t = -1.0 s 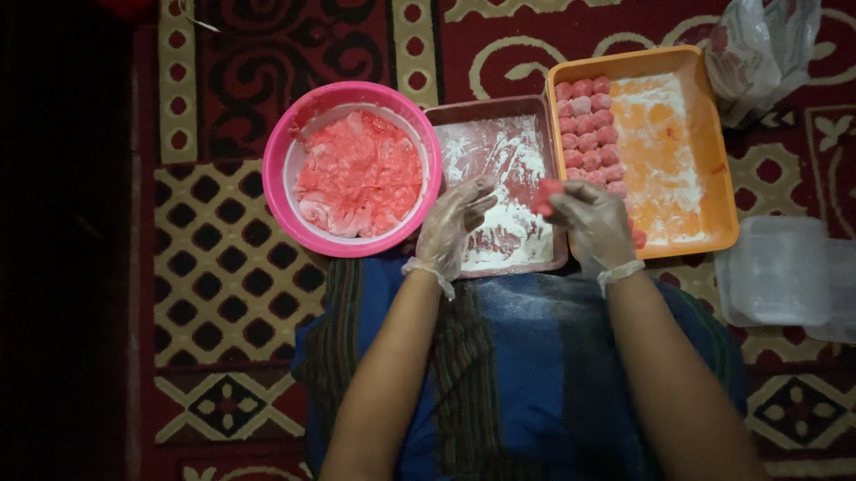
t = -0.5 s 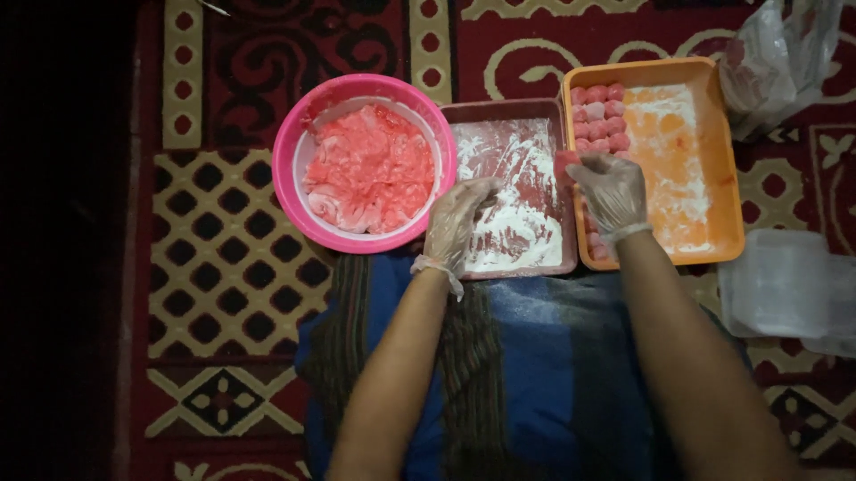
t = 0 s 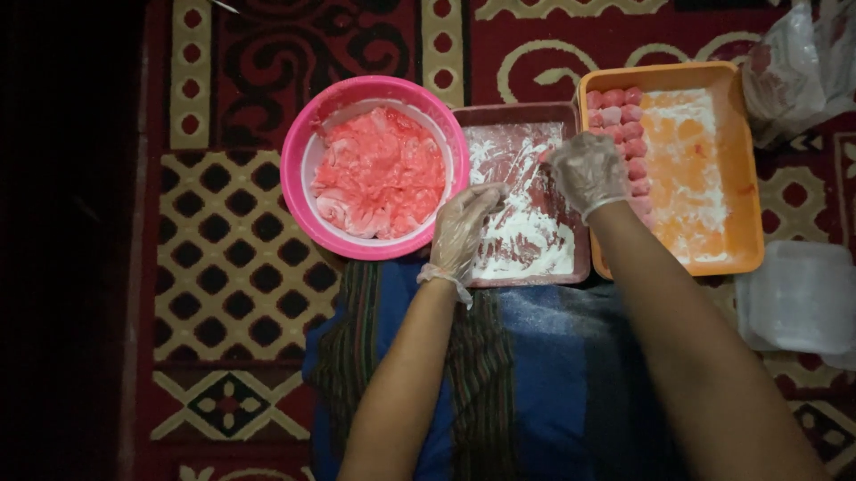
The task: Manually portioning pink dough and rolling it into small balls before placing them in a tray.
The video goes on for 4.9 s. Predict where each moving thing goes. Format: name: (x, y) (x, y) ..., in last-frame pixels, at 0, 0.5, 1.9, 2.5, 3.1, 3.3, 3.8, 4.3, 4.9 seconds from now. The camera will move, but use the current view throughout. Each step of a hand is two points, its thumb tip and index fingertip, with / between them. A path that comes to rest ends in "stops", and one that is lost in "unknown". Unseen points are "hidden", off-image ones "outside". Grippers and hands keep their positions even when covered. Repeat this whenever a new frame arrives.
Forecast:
small piece of pink dough: (546, 159) (555, 189) (522, 210) (517, 206) (513, 206) (522, 207) (537, 214) (542, 219) (522, 201)
left hand: (497, 189)/(503, 180) (496, 190)/(499, 181) (500, 190)/(502, 179) (500, 185)/(502, 176) (500, 193)/(501, 182) (494, 218)/(498, 190) (531, 230)/(532, 188) (536, 232)/(535, 206) (523, 207)/(512, 192)
right hand: (562, 157)/(562, 152) (562, 197)/(561, 190) (508, 224)/(511, 212) (513, 215)/(513, 204) (508, 222)/(510, 208) (530, 213)/(528, 202) (550, 219)/(545, 199) (548, 222)/(549, 205) (539, 223)/(531, 202)

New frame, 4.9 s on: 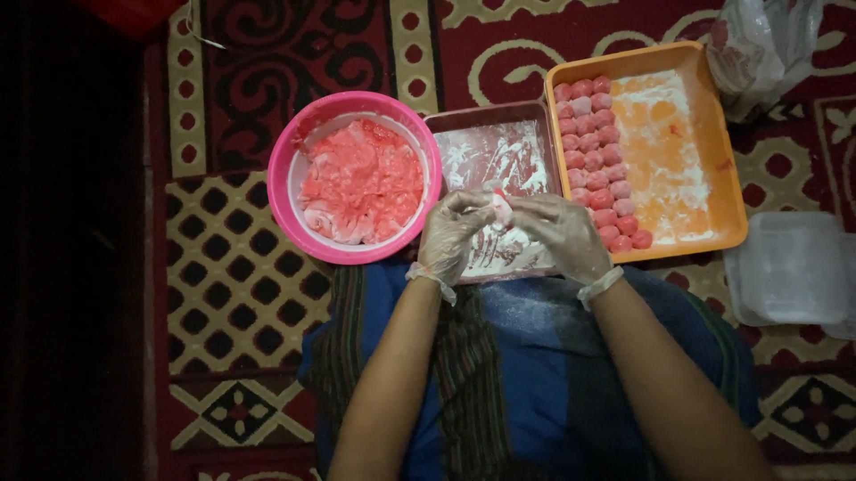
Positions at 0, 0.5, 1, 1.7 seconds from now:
right hand: (520, 226)/(510, 206) (493, 236)/(508, 195) (503, 226)/(513, 203) (516, 218)/(524, 199)

